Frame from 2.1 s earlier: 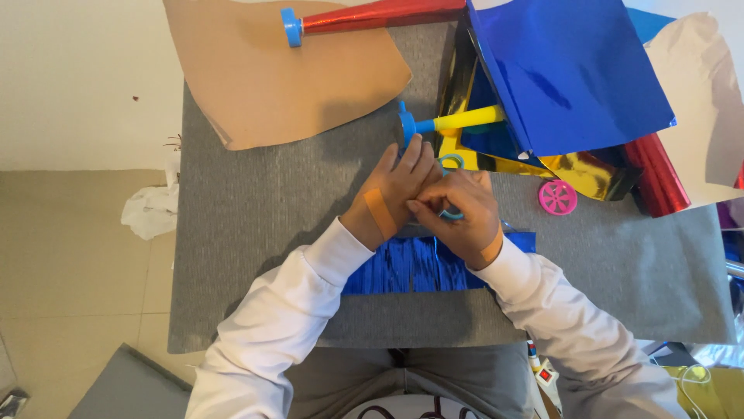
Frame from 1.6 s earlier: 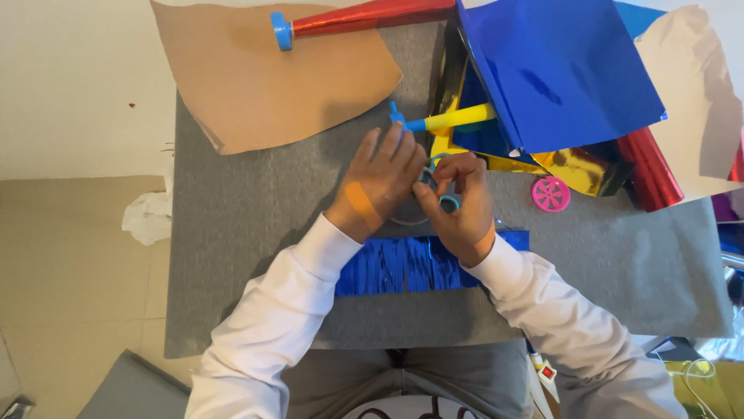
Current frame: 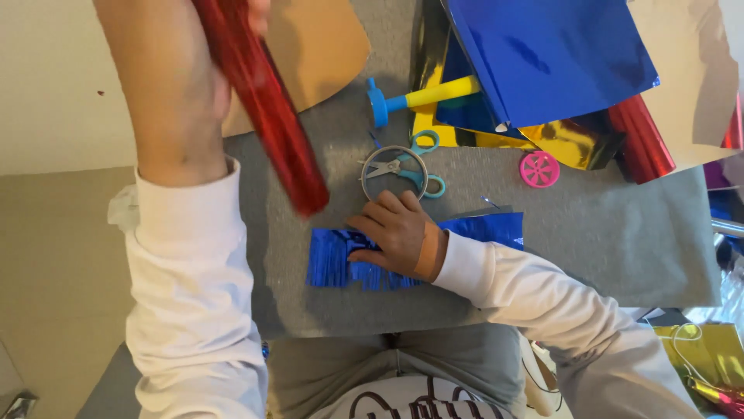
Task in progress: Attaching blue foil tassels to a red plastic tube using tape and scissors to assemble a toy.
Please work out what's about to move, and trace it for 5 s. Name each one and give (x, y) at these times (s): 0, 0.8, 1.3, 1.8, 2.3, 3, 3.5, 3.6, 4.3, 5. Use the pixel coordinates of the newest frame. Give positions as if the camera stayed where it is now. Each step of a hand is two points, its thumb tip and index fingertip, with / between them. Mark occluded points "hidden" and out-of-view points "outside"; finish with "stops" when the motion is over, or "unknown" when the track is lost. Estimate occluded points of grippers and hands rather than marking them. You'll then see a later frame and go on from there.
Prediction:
red foil toy horn with blue cap: (246, 70) (345, 195) (352, 209) (354, 216) (354, 217) (353, 216) (354, 216) (354, 219) stops
blue foil fringe strip: (409, 253) (442, 224) (436, 199) (435, 197) (434, 198) (435, 203) stops
left hand: outside/(246, 2) (369, 117)/(395, 123) (391, 128)/(419, 144) (402, 147)/(410, 162) (403, 150)/(414, 158) (393, 143)/(411, 154) (394, 152)/(409, 144) (395, 151)/(410, 145) (403, 134)/(419, 150) (400, 152)/(411, 147)
right hand: (345, 261)/(347, 222) (416, 179)/(417, 185) (420, 152)/(430, 167) (411, 151)/(426, 170) (410, 151)/(430, 169) (419, 158)/(433, 168) (415, 158)/(424, 107) (415, 158)/(420, 111) (412, 161)/(444, 86) (416, 154)/(439, 87)

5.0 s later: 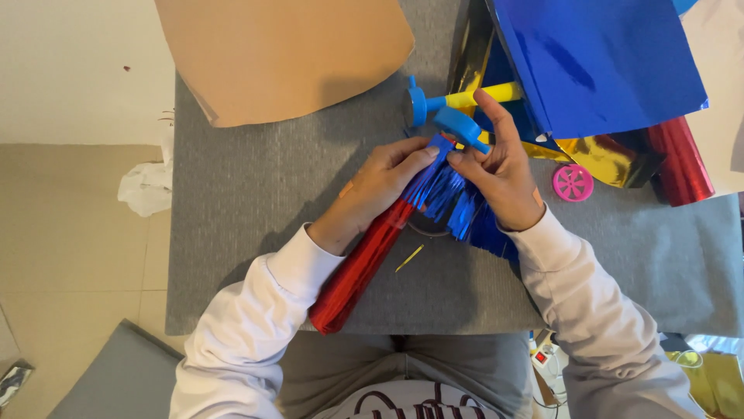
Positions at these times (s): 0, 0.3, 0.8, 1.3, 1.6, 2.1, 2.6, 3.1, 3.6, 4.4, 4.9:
blue foil fringe strip: (463, 206) (462, 205) (462, 211) (463, 212) (463, 211) (464, 212) (468, 215) (478, 210) (479, 209) (473, 210) (470, 212)
left hand: (434, 151)/(444, 147) (437, 150)/(436, 143) (435, 147)/(433, 147) (437, 152)/(434, 148) (439, 153)/(437, 147) (440, 150)/(437, 145) (440, 151)/(432, 146) (441, 155)/(426, 146) (441, 162)/(427, 153) (431, 146)/(421, 143) (438, 155)/(427, 147)
right hand: (451, 155)/(481, 87) (452, 161)/(483, 93) (444, 177)/(477, 97) (448, 172)/(475, 98) (445, 173)/(474, 94) (449, 165)/(485, 90) (464, 163)/(512, 111) (404, 216)/(402, 210) (406, 207)/(404, 213) (411, 215)/(406, 209) (450, 192)/(437, 175)

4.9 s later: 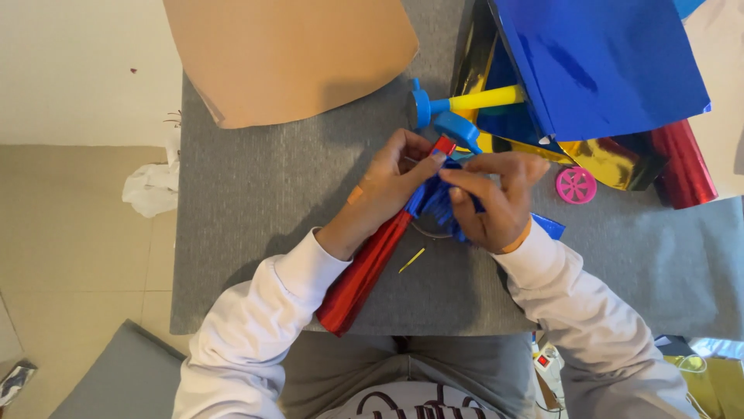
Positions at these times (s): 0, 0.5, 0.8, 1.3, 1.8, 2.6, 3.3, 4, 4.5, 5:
red foil toy horn with blue cap: (393, 226) (399, 247) (397, 250) (404, 241) (404, 244) (402, 247) (403, 248) (403, 238) (404, 237) (401, 228)
blue foil fringe strip: (474, 212) (492, 217) (495, 221) (491, 225) (491, 227) (489, 231) (487, 233) (487, 226) (484, 227) (478, 214)
left hand: (443, 155)/(431, 148) (449, 192)/(436, 178) (452, 188)/(438, 182) (470, 189)/(451, 170) (475, 192)/(458, 174) (473, 200)/(457, 181) (471, 201)/(453, 183) (469, 188)/(450, 170) (465, 188)/(447, 154) (461, 176)/(436, 142)
right hand: (454, 192)/(442, 175) (413, 209)/(416, 177) (416, 197)/(418, 192) (478, 161)/(478, 154) (479, 174)/(471, 170) (471, 180)/(460, 177) (458, 177)/(454, 157) (457, 167)/(488, 97) (472, 183)/(447, 166) (503, 158)/(499, 135)

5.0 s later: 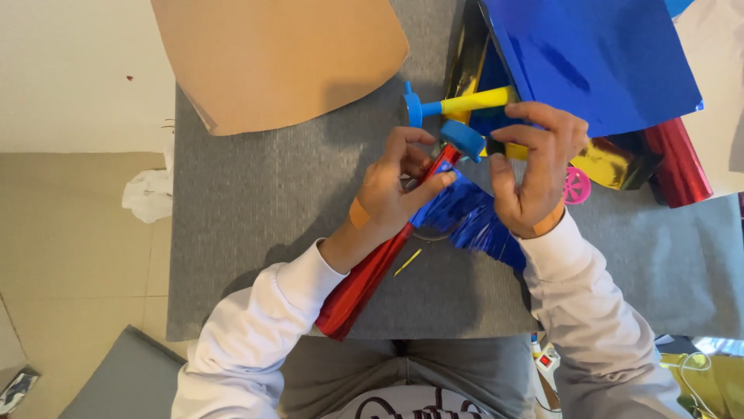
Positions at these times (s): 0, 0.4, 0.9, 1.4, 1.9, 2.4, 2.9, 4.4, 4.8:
blue foil fringe strip: (472, 216) (465, 215) (457, 211) (453, 207) (448, 207) (449, 212) (444, 208) (444, 212) (446, 213)
left hand: (454, 178)/(429, 145) (441, 156)/(423, 143) (428, 144)/(436, 141) (423, 141)/(442, 141) (433, 148)/(446, 149) (431, 147)/(441, 147) (431, 147)/(441, 151) (429, 149)/(437, 149) (429, 151)/(443, 150)
right hand: (494, 160)/(491, 137) (451, 162)/(456, 154) (454, 160)/(458, 164) (453, 160)/(459, 165) (447, 166)/(454, 169) (442, 168)/(451, 169) stops

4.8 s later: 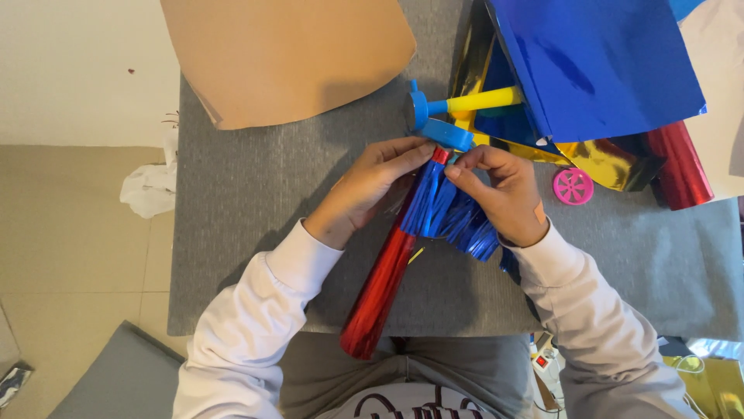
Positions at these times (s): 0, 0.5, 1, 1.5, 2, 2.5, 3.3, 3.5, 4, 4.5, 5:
left hand: (435, 149)/(448, 148) (446, 172)/(453, 152) (439, 198)/(454, 156) (436, 151)/(442, 156) (436, 159)/(453, 151) (440, 157)/(450, 158) (441, 164)/(439, 158) (440, 159)/(439, 154) (441, 159)/(448, 155) (442, 162)/(447, 153) (440, 156)/(445, 158)

